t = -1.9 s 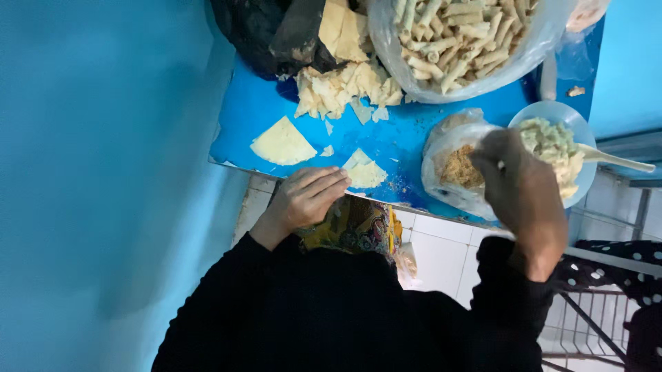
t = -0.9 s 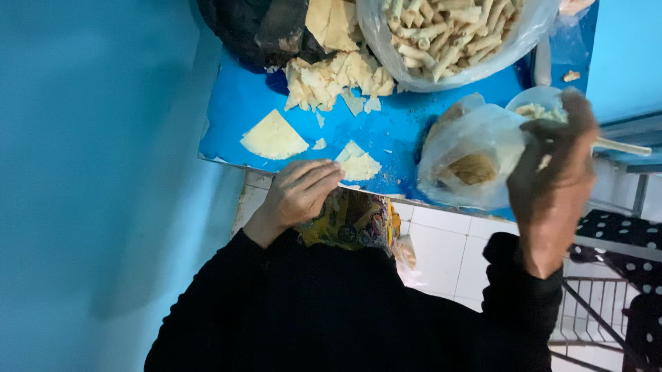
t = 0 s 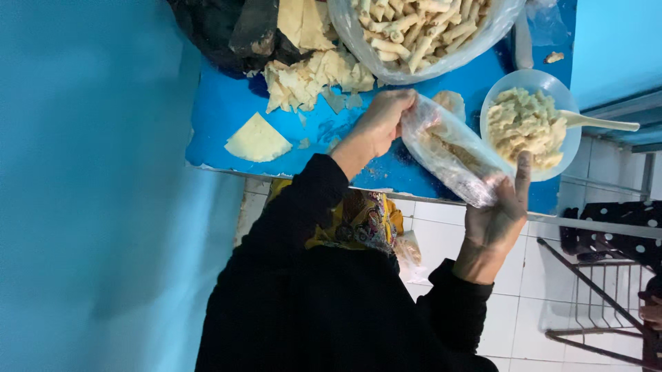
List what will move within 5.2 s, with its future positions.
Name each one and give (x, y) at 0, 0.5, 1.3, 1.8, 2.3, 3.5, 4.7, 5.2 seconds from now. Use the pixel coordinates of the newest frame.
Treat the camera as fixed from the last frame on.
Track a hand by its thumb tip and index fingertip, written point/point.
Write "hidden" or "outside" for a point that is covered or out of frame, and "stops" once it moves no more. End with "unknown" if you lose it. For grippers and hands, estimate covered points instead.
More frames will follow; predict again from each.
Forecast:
clear plastic bag of brown filling: (453, 151) (466, 140) (456, 143) stops
left hand: (421, 82)/(428, 94) (446, 59)/(455, 73) (367, 152)/(374, 118) (331, 168)/(319, 160) (335, 167)/(321, 164) (345, 178)/(347, 172) (344, 158)/(345, 162) (347, 166)/(346, 159)
right hand: (500, 183)/(524, 150) (498, 175)/(531, 153) (461, 163)/(462, 135) (414, 158)/(426, 134) (377, 166)/(362, 138) (366, 171)/(361, 136) (356, 157)/(342, 120) (365, 160)/(349, 130)

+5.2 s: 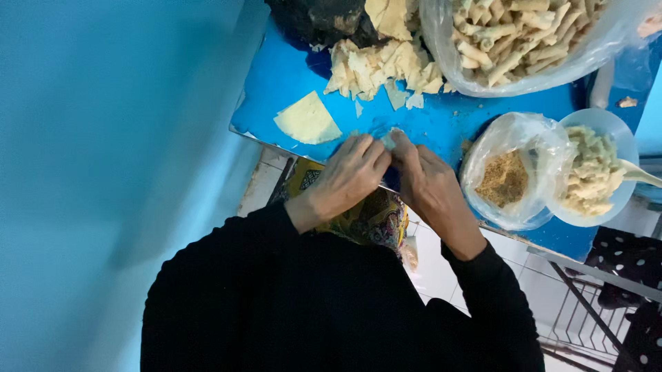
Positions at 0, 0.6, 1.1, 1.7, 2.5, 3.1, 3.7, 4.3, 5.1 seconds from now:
stack of triangular pastry wrappers: (307, 120) (307, 120) (307, 120) (314, 120) (377, 134) (389, 142) (310, 96) stops
triangular pastry wrapper: hidden hidden hidden hidden hidden hidden (424, 155) (384, 162) (384, 163)
left hand: (379, 163)/(380, 156) (371, 162)/(380, 149) (366, 177)/(371, 155) (311, 132)/(294, 105) (364, 159)/(371, 124) (383, 168)/(385, 129) (319, 128)/(317, 96) (361, 191)/(369, 170) (363, 187)/(373, 173)
right hand: (401, 162)/(396, 129) (395, 156)/(400, 124) (397, 171)/(395, 138) (383, 154)/(385, 115) (374, 159)/(400, 124) (395, 160)/(424, 128) (419, 161)/(449, 127) (563, 241)/(575, 213) (549, 222)/(564, 220)

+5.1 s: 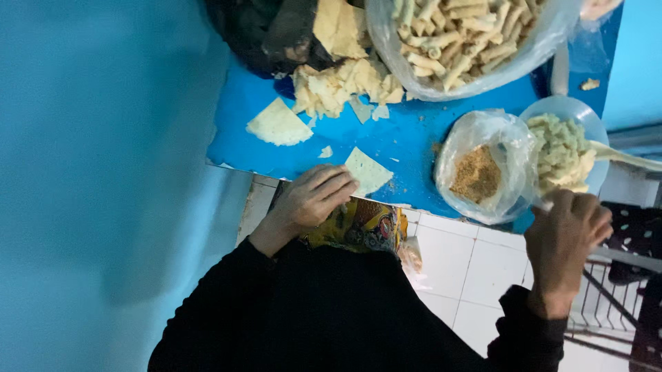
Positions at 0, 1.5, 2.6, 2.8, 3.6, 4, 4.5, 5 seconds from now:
left hand: (350, 199)/(357, 183) (352, 196)/(361, 185) (348, 195)/(358, 186) (350, 195)/(360, 186) (342, 198)/(344, 187) (346, 199)/(345, 191) (351, 197)/(346, 190) (344, 201)/(350, 188)
right hand: (538, 209)/(552, 204) (386, 175)/(361, 158) (376, 160)/(367, 139) (380, 183)/(362, 153) (469, 170)/(478, 147) (370, 188)/(373, 169) (377, 201)/(376, 181) (380, 214)/(367, 190)

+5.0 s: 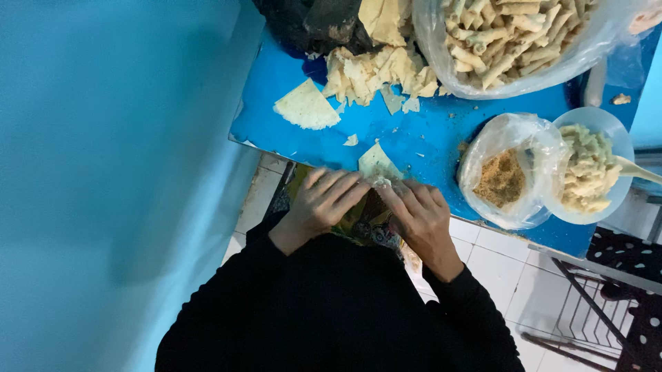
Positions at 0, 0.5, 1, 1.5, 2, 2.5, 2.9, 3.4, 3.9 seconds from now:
triangular pastry wrapper: (379, 167) (375, 169) (380, 171) (377, 170) (374, 162) (376, 158) (376, 153) (377, 158) (379, 147)
left hand: (357, 193)/(365, 180) (362, 194)/(370, 183) (362, 194)/(370, 185) (361, 192)/(369, 183) (365, 175)/(368, 175) (370, 174)/(374, 167) (370, 166)/(375, 160) (368, 178)/(373, 166) (360, 146)/(344, 103)
right hand: (392, 210)/(383, 184) (394, 191)/(404, 170) (411, 186)/(422, 150) (399, 179)/(405, 152) (391, 182)/(386, 138) (392, 182)/(386, 140) (391, 171)/(395, 127) (396, 174)/(395, 131) (410, 170)/(404, 114)

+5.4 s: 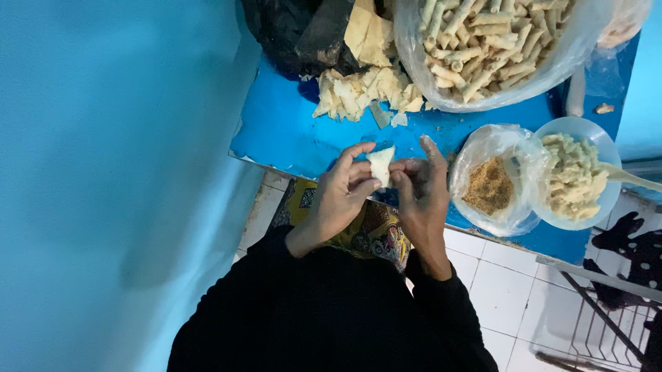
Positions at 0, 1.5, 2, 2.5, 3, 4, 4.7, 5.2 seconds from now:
stack of triangular pastry wrappers: (381, 166) (304, 134) stops
thin holey triangular pastry wrapper: hidden (385, 164) (386, 160) (379, 179) (378, 179) stops
left hand: (378, 180)/(372, 145) (381, 173)/(381, 162) (320, 140)/(318, 112) (356, 202)/(370, 185) (356, 194)/(375, 181) (357, 201)/(371, 190) (364, 206)/(366, 196) (318, 123)/(316, 122)
right hand: (393, 175)/(424, 138) (402, 163)/(414, 132) (403, 173)/(410, 142) (554, 236)/(559, 206) (578, 252)/(575, 226) (409, 189)/(382, 169) (407, 179)/(389, 155) (444, 169)/(423, 155)

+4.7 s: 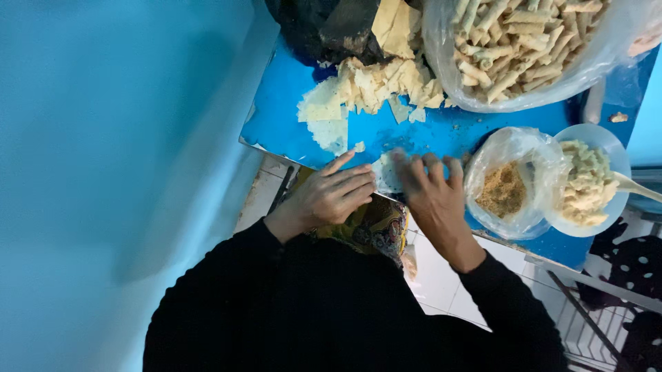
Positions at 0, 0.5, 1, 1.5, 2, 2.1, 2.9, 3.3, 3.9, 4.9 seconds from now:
speckled triangular pastry wrapper: (320, 101) (325, 93) (327, 95) (374, 153) (384, 175) (386, 175) (322, 86) stops
torn pastry scrap: hidden hidden hidden hidden hidden hidden hidden hidden (366, 83) (404, 95)
left hand: (369, 200)/(371, 190) (328, 112)/(326, 111) (315, 87)/(312, 92) (364, 128)/(368, 131) (379, 166)/(383, 157) (377, 169)/(378, 157) (311, 79)/(312, 64) (323, 85)/(324, 57) (371, 107)/(371, 89) (399, 75)/(393, 76)
right hand: (414, 176)/(398, 150) (454, 168)/(435, 152) (427, 150)/(418, 122) (390, 149)/(406, 97) (395, 173)/(415, 117) (398, 171)/(419, 117) (412, 80)/(427, 35) (428, 87)/(452, 41) (415, 82)/(418, 37) (422, 93)/(440, 41)

